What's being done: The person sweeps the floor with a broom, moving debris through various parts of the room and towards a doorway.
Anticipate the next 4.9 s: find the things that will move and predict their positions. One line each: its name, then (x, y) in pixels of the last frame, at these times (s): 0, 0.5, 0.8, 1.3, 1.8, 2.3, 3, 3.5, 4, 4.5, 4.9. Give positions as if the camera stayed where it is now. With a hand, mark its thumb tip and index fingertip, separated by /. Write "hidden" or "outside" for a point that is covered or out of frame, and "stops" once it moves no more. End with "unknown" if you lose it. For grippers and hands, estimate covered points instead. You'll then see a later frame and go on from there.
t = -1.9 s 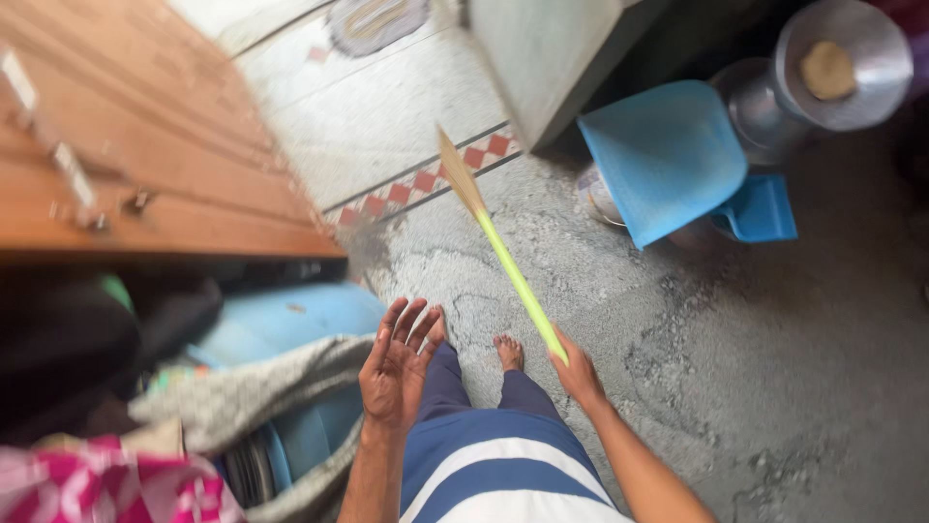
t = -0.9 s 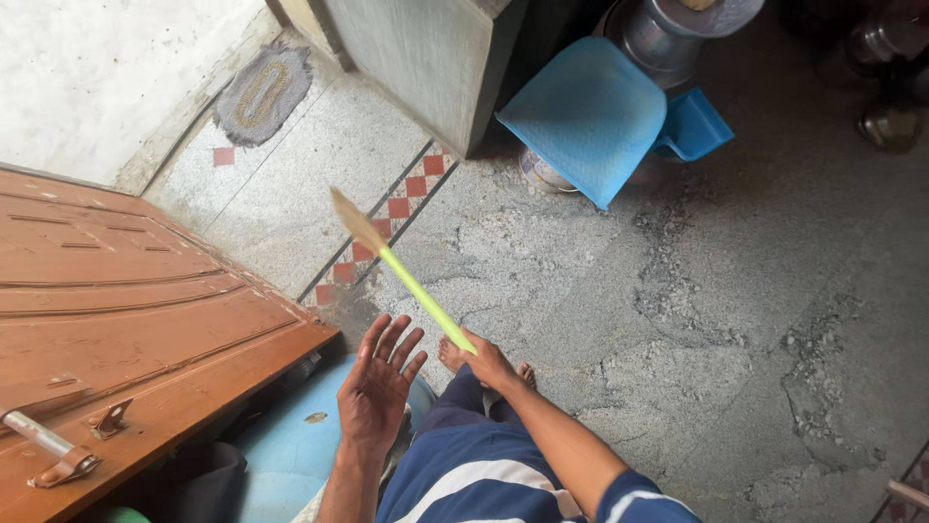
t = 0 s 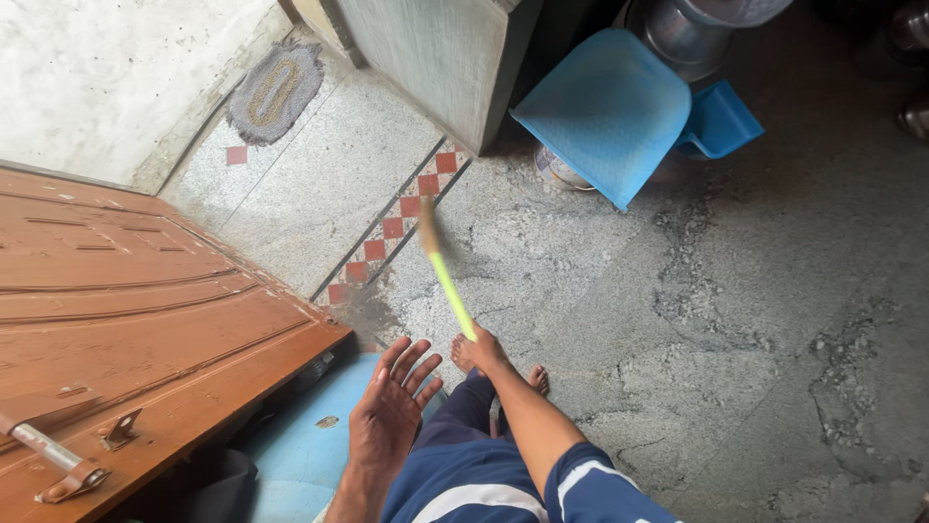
grass broom with lime-green handle: (444, 279) (563, 301) (656, 349) (447, 239) (678, 277) (606, 262) (549, 212) (581, 272) (531, 271) (482, 218) (457, 227)
left hand: (381, 367)/(407, 339) (387, 361)/(414, 334) (403, 362)/(427, 335) (422, 365)/(438, 334) (468, 335)/(481, 309) (497, 341)/(503, 314) (403, 384)/(418, 350) (381, 374)/(401, 340) (352, 396)/(370, 360) (301, 440)/(319, 400) (288, 437)/(307, 399)
right hand: (461, 341)/(465, 322) (575, 393)/(590, 365) (638, 368)/(636, 372) (508, 300)/(507, 276) (718, 360)/(723, 324) (621, 302)/(624, 285) (577, 256)/(577, 243) (614, 345)/(621, 316) (540, 336)/(542, 317) (501, 265)/(503, 245) (476, 274)/(481, 244)

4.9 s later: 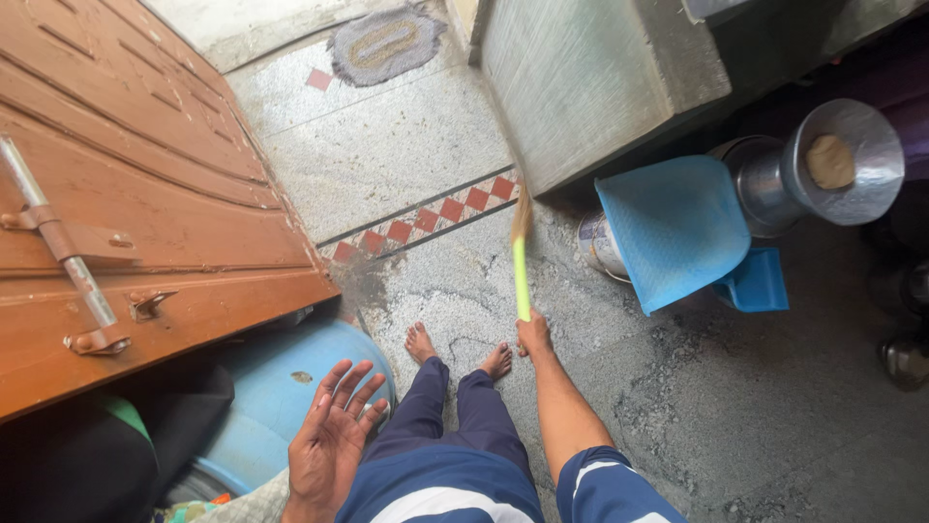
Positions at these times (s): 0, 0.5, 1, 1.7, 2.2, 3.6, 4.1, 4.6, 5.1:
grass broom with lime-green handle: (520, 261) (582, 285) (595, 242) (470, 329) (375, 150) (465, 230) (456, 303) (525, 250) (498, 340)
left hand: (323, 392)/(348, 361) (358, 360)/(382, 332) (464, 295)/(476, 271) (423, 343)/(424, 313) (373, 397)/(375, 364) (279, 367)/(301, 333) (288, 361)/(310, 328) (337, 327)/(361, 300) (360, 321)/(385, 294)
right hand: (517, 311)/(532, 287) (578, 360)/(594, 336) (618, 321)/(626, 295) (530, 317)/(508, 305) (445, 174)/(438, 174) (526, 259)/(520, 246) (535, 338)/(525, 316) (569, 359)/(581, 329) (494, 374)/(493, 386)

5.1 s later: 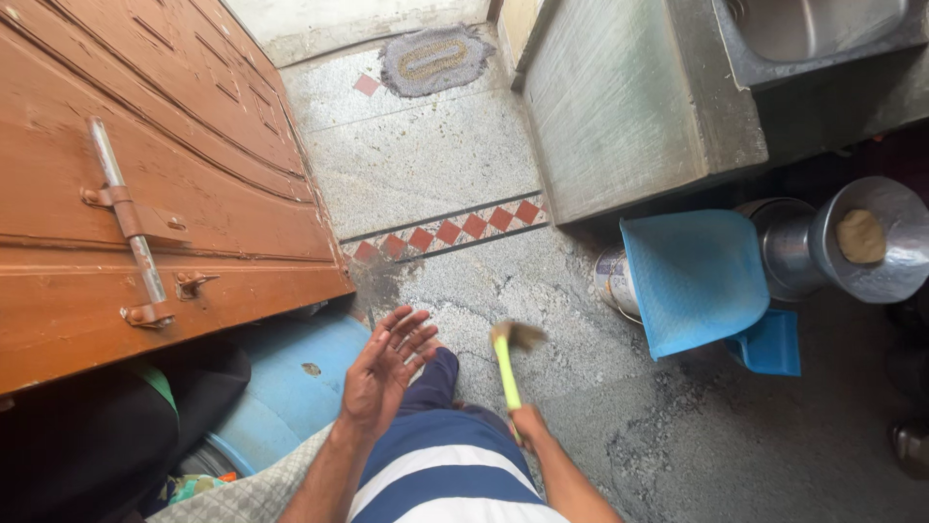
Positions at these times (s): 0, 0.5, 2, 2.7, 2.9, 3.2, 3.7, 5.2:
grass broom with lime-green handle: (505, 366) (471, 210) (553, 178) (446, 168) (436, 131) (449, 214) (377, 207) outside
left hand: (383, 333)/(408, 310) (345, 364)/(369, 334) (405, 193)/(423, 176) (324, 149)/(348, 134) (298, 141)/(320, 124) (270, 133)/(293, 115) (241, 118)/(262, 97) (301, 68)/(303, 59)
right hand: (497, 399)/(495, 411) (488, 300)/(493, 279) (571, 223)/(573, 225) (474, 226)/(477, 220) (474, 204)/(481, 179) (473, 245)/(479, 233) (437, 212)/(428, 209) outside

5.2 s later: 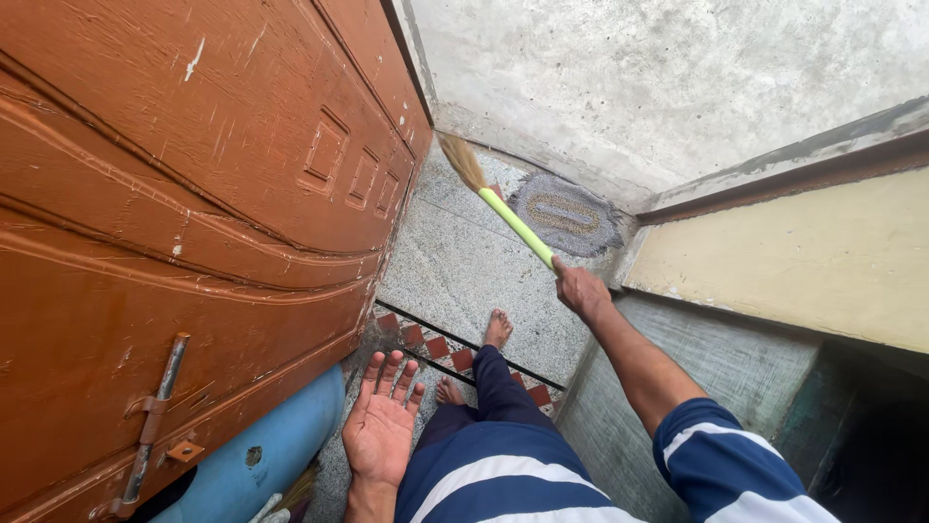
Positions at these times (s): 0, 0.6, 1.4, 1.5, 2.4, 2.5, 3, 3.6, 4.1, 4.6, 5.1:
grass broom with lime-green handle: (502, 211) (483, 288) (521, 324) (529, 287) (472, 372) (448, 416) (581, 414) (485, 490) (540, 457) (556, 411) (516, 431)
left hand: (365, 385)/(381, 357) (352, 402)/(367, 370) (332, 396)/(351, 365) (328, 391)/(348, 362) (278, 369)/(312, 351) (286, 372)/(319, 356) (327, 417)/(359, 402) (343, 460)/(376, 445) (320, 466)/(354, 448) (305, 459)/(339, 439) (307, 434)/(340, 416)
right hand: (560, 270)/(551, 256) (523, 314)/(522, 309) (567, 361)/(563, 350) (574, 352)/(575, 334) (486, 471)/(499, 446) (473, 494)/(483, 470) (535, 513)/(565, 500) (460, 521)/outside (515, 490)/(512, 491) (536, 478)/(541, 473) (486, 519)/(514, 497)

